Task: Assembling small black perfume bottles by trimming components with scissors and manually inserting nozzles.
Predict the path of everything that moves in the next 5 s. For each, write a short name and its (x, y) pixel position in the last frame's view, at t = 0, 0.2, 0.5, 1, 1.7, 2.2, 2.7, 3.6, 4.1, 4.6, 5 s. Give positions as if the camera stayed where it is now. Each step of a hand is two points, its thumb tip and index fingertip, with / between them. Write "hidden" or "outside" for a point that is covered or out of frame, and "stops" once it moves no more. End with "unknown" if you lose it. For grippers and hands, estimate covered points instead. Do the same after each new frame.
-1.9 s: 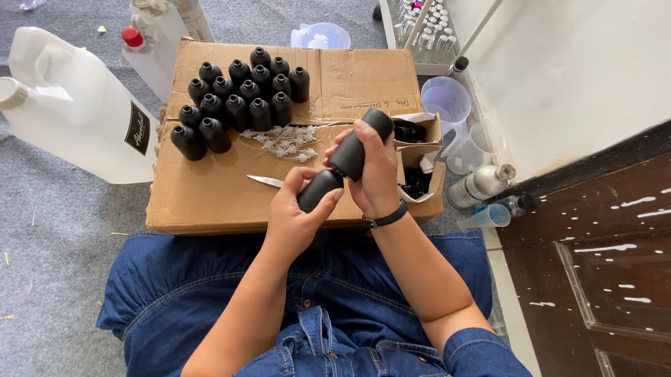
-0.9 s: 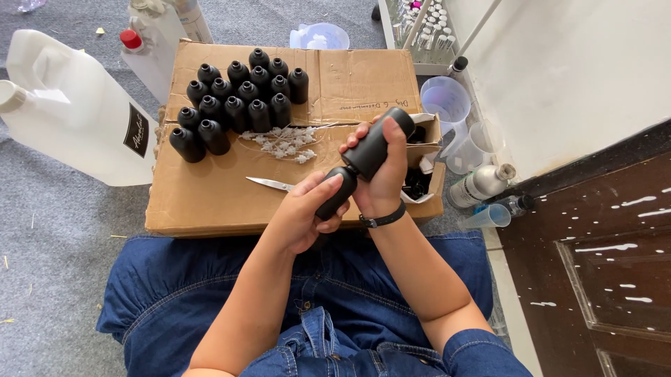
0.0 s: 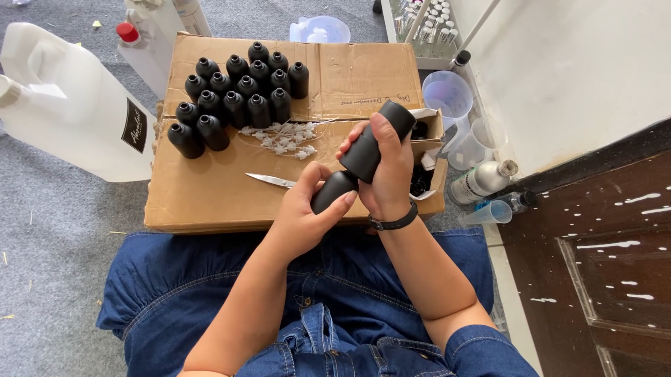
left hand: (356, 194)/(339, 185) (355, 192)/(338, 185) (357, 192)/(336, 172) (354, 196)/(339, 169) (348, 193)/(337, 210) (344, 192)/(334, 203) (353, 194)/(341, 189) (342, 183)/(340, 196) (340, 188)/(337, 201) (339, 182)/(340, 191) (344, 188)/(336, 187)
right hand: (379, 115)/(380, 117) (374, 115)/(368, 121) (385, 110)/(380, 117) (392, 111)/(389, 114) (370, 117)/(374, 118) (383, 121)/(379, 123) (383, 114)/(376, 118) (382, 118)/(370, 121) (366, 122)/(364, 122) (377, 122)/(376, 124) (375, 120)/(371, 128)

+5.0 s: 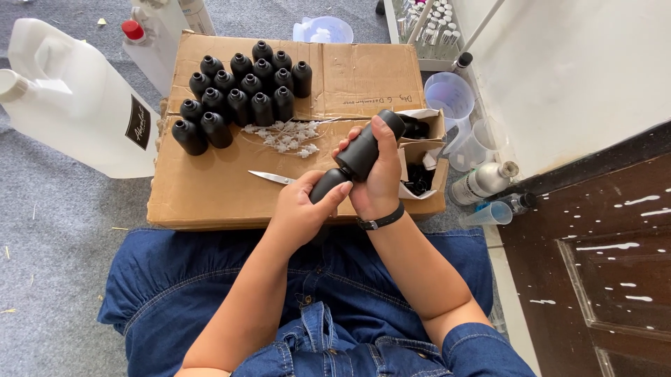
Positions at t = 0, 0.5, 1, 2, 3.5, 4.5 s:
small black perfume bottle: (328, 187) (332, 185) (335, 195) (325, 202) (325, 184) (275, 141)
black cylindrical pressing tool: (370, 145) (381, 139) (371, 139) (358, 149) (366, 126) (365, 92)
left hand: (346, 185)/(338, 184) (347, 200)/(335, 169) (350, 189)/(346, 200) (339, 198)/(332, 215) (324, 163)/(331, 175) (271, 133)/(285, 135)
right hand: (377, 118)/(373, 126) (385, 113)/(382, 117) (379, 114)/(369, 118) (356, 124)/(355, 132) (375, 99)/(366, 101) (352, 69)/(379, 64)

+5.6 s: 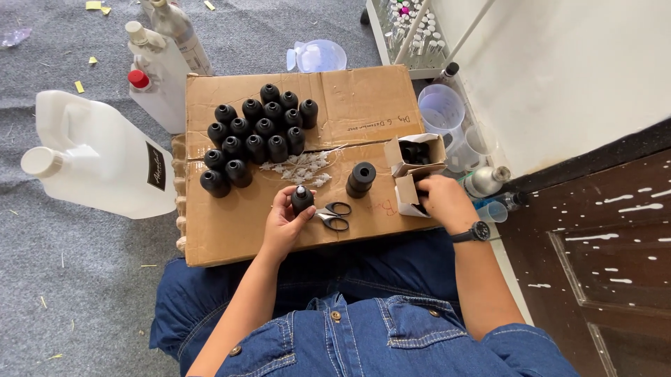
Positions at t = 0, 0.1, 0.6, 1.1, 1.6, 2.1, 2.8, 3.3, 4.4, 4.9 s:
small black perfume bottle: (302, 201) (301, 203) (296, 202) (296, 199) (296, 199) (296, 199) (296, 200) (296, 199) (304, 187) (322, 203)
small black spray nozzle cap: hidden hidden hidden hidden hidden hidden hidden hidden (407, 154) (360, 156)
left hand: (313, 210)/(300, 188) (314, 212)/(301, 190) (308, 209)/(295, 188) (309, 208)/(296, 187) (308, 208)/(296, 187) (309, 208)/(297, 188) (308, 208)/(297, 188) (308, 207)/(296, 188) (313, 190)/(304, 163) (329, 202)/(323, 185)
right hand: (423, 194)/(417, 191) (424, 194)/(414, 192) (423, 190)/(416, 189) (426, 188)/(420, 189) (426, 191)/(420, 195) (424, 192)/(421, 196) (424, 191)/(421, 197) (425, 191)/(420, 196) (419, 154)/(410, 145) (374, 156)/(361, 142)

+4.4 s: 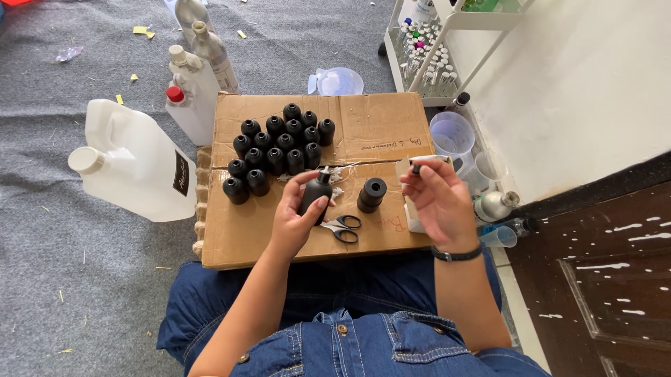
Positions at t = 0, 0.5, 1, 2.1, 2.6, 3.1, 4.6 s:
small black perfume bottle: (316, 196) (332, 210) (334, 211) (337, 214) (332, 219) (328, 222) (326, 215)
small black spray nozzle cap: (415, 169) (371, 168) (360, 175) (358, 184) (351, 190) (344, 196) (352, 197)
left hand: (324, 199)/(317, 173) (338, 209)/(334, 194) (339, 199)/(337, 199) (335, 199)/(337, 203) (330, 199)/(332, 206) (326, 202)/(327, 210) (337, 219)/(333, 200)
right hand: (427, 169)/(418, 160) (384, 169)/(371, 155) (374, 174)/(364, 161) (366, 182)/(362, 169) (356, 192)/(356, 186) (350, 197)/(348, 198) (357, 199)/(354, 185)

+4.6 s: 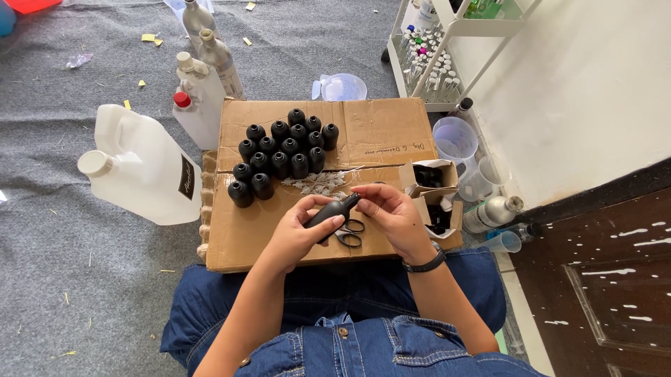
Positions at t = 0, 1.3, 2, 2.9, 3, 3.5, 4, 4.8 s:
small black perfume bottle: (328, 217) (326, 207) (321, 204) (333, 210) (332, 210) (328, 203) stops
small black spray nozzle cap: (353, 199) (351, 190) (353, 189) (356, 184) stops
left hand: (339, 221)/(335, 202) (313, 189)/(319, 202) (315, 197)/(312, 188) (311, 196)/(334, 211) (310, 196)/(334, 209) (310, 199)/(322, 205) stops
right hand: (359, 201)/(355, 187) (357, 194)/(357, 182) (358, 195)/(359, 181) (367, 182)/(360, 172) (368, 182)/(360, 172) (366, 182)/(359, 169) (369, 181)/(364, 169) (365, 185)/(359, 170)

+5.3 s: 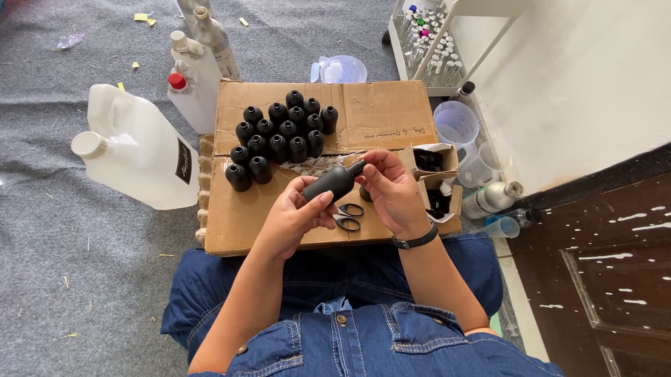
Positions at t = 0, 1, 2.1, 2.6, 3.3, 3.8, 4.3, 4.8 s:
left hand: (325, 194)/(323, 184) (326, 193)/(324, 183) (315, 183)/(322, 179) (322, 190)/(324, 183) (324, 194)/(322, 186) (317, 184)/(327, 188) (322, 192)/(321, 182) (324, 193)/(327, 178)

